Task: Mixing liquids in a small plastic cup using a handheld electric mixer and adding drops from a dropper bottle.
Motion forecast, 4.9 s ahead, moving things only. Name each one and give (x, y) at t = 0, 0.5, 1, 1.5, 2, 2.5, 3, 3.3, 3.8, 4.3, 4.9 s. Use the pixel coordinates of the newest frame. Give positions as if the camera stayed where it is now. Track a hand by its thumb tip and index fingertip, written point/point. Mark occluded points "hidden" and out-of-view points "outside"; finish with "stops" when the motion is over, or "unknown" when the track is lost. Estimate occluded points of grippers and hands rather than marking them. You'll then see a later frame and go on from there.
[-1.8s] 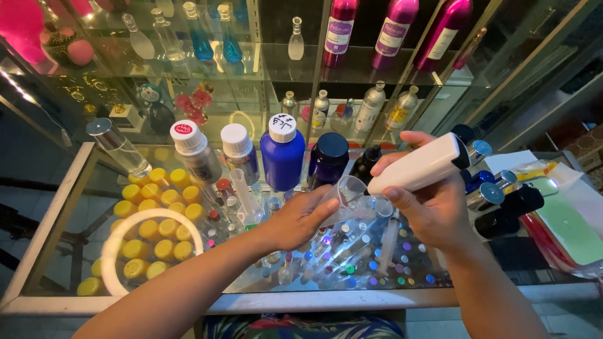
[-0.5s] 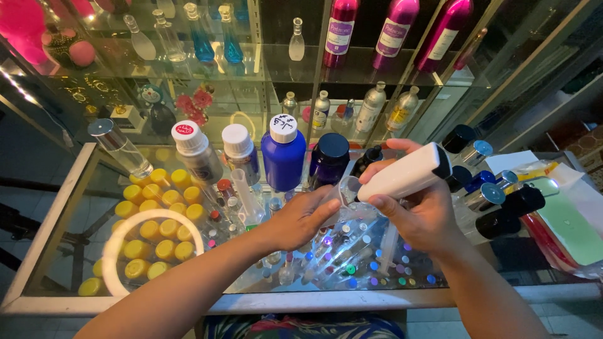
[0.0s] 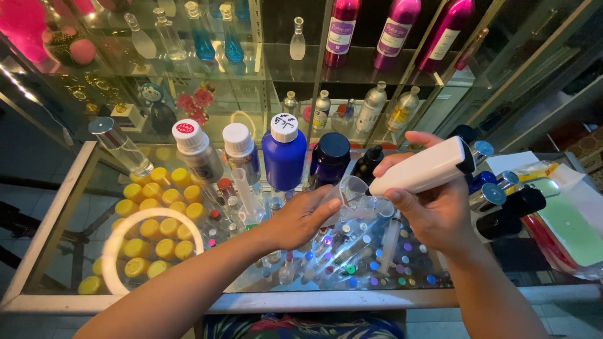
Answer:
white handheld electric mixer: (421, 168) (404, 174) (404, 175) (419, 169) (410, 172) (401, 176) (417, 170) (420, 168) (406, 173) (404, 174) (419, 169)
right hand: (390, 193)/(407, 138) (373, 200)/(388, 146) (373, 200)/(387, 147) (388, 196)/(404, 141) (377, 199)/(394, 144) (370, 201)/(385, 149) (384, 194)/(401, 141) (388, 191)/(407, 140) (374, 198)/(391, 146) (373, 200)/(388, 148) (387, 193)/(403, 142)

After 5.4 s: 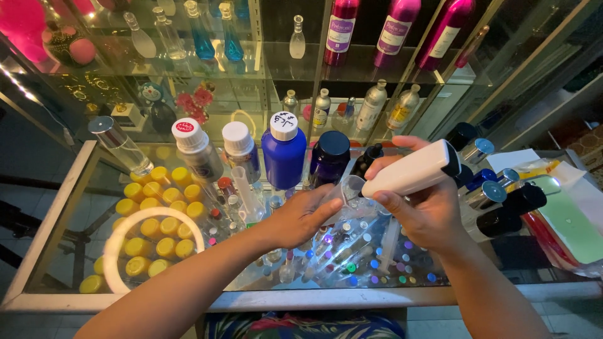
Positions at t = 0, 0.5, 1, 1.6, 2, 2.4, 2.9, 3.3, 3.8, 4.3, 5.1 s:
white handheld electric mixer: (412, 169) (400, 174) (410, 170) (421, 167) (405, 172) (399, 174) (417, 167) (415, 168) (397, 176) (417, 168) (401, 174)
left hand: (338, 200)/(351, 198) (341, 201)/(344, 210) (340, 201)/(348, 206) (341, 202)/(339, 214) stops
right hand: (379, 194)/(396, 141) (370, 199)/(384, 147) (378, 195)/(395, 142) (389, 191)/(409, 139) (373, 196)/(389, 144) (368, 198)/(383, 148) (385, 192)/(403, 140) (384, 193)/(402, 140) (366, 203)/(380, 150) (388, 193)/(404, 139) (370, 200)/(385, 148)

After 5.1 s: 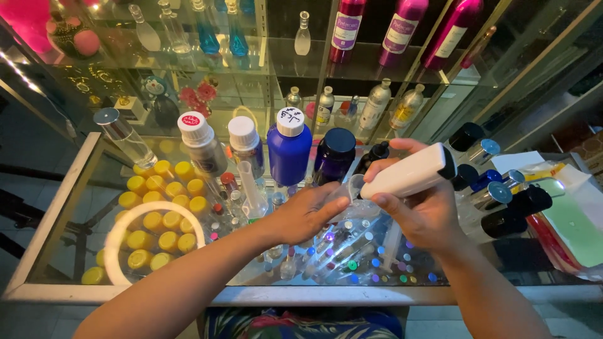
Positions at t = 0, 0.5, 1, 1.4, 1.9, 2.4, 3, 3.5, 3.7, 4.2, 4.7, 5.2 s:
white handheld electric mixer: (409, 172) (420, 169) (427, 168) (406, 174) (403, 173) (407, 174) (406, 174) (409, 172) (412, 170) stops
left hand: (348, 199)/(344, 211) (345, 197)/(351, 203) (344, 197)/(354, 200) (346, 196)/(349, 207) (345, 196)/(346, 208) (345, 197)/(348, 207) (346, 197)/(348, 208) (347, 199)/(343, 212) (348, 199)/(347, 210) (348, 198)/(345, 211) (345, 198)/(348, 209) (345, 196)/(350, 206)
right hand: (377, 198)/(393, 146) (389, 195)/(405, 141) (394, 193)/(412, 140) (374, 199)/(389, 148) (371, 199)/(386, 148) (375, 199)/(392, 147) (374, 197)/(390, 147) (379, 196)/(396, 144) (382, 194)/(397, 143) stops

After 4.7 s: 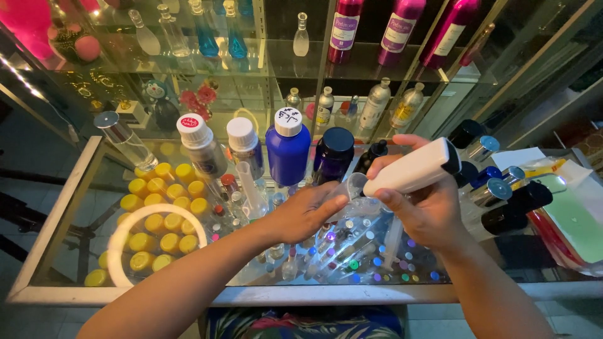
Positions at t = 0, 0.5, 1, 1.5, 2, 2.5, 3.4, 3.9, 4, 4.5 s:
white handheld electric mixer: (412, 168) (414, 167) (410, 170) (402, 173) (398, 173) (403, 171) (427, 162) (437, 158) (438, 158) (466, 153)
left hand: (344, 197)/(347, 208) (344, 195)/(350, 205) (344, 195)/(350, 206) (345, 195)/(347, 208) (345, 197)/(345, 209) (345, 196)/(344, 210) (344, 197)/(351, 204) (343, 196)/(354, 200) (343, 195)/(354, 198) (327, 180)/(340, 217)
right hand: (379, 193)/(396, 140) (382, 192)/(398, 139) (378, 194)/(393, 143) (372, 196)/(386, 145) (368, 197)/(381, 147) (374, 196)/(388, 145) (396, 184)/(414, 133) (406, 179)/(424, 130) (408, 180)/(425, 129) (448, 161)/(456, 125)

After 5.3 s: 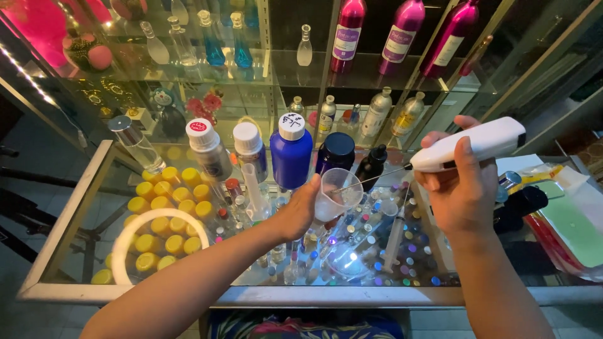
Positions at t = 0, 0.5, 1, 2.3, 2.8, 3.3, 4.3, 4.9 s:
white handheld electric mixer: (466, 146) (456, 143) (458, 142) (435, 245) (434, 248) (429, 253) stops
clear plastic measuring cup: (336, 196) (335, 194) (336, 195) (351, 209) (303, 304) (141, 223) (160, 203) (160, 203)
clear glass bottle with black cap: (497, 224) (497, 224) (497, 224) (497, 224) (497, 224) (497, 224) (409, 211) (336, 201)
left hand: (315, 175)/(337, 215) (312, 173)/(339, 219) (311, 175)/(341, 216) (361, 236)/(349, 220) outside/(326, 303) (173, 219)/(151, 211) (79, 303)/(55, 312) unknown
right hand: (463, 144)/(456, 124) (454, 135)/(446, 123) (471, 134)/(450, 125) (415, 255)/(446, 240) (415, 256)/(446, 246) (464, 246)/(503, 238) (392, 230)/(414, 233) (328, 214)/(346, 212)

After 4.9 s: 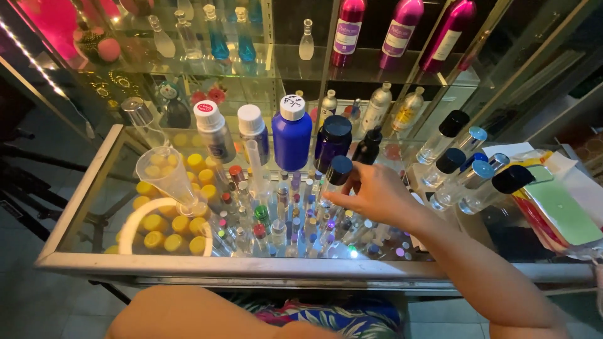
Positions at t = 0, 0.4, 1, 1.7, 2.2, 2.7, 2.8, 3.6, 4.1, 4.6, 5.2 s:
right hand: (326, 195)/(343, 194) (336, 201)/(350, 188) (337, 192)/(338, 174) (338, 192)/(337, 175) (337, 196)/(337, 178) (333, 198)/(334, 170) (335, 195)/(337, 156) (338, 194)/(338, 164) (346, 196)/(340, 150) (352, 188)/(344, 160) (346, 186)/(345, 157)

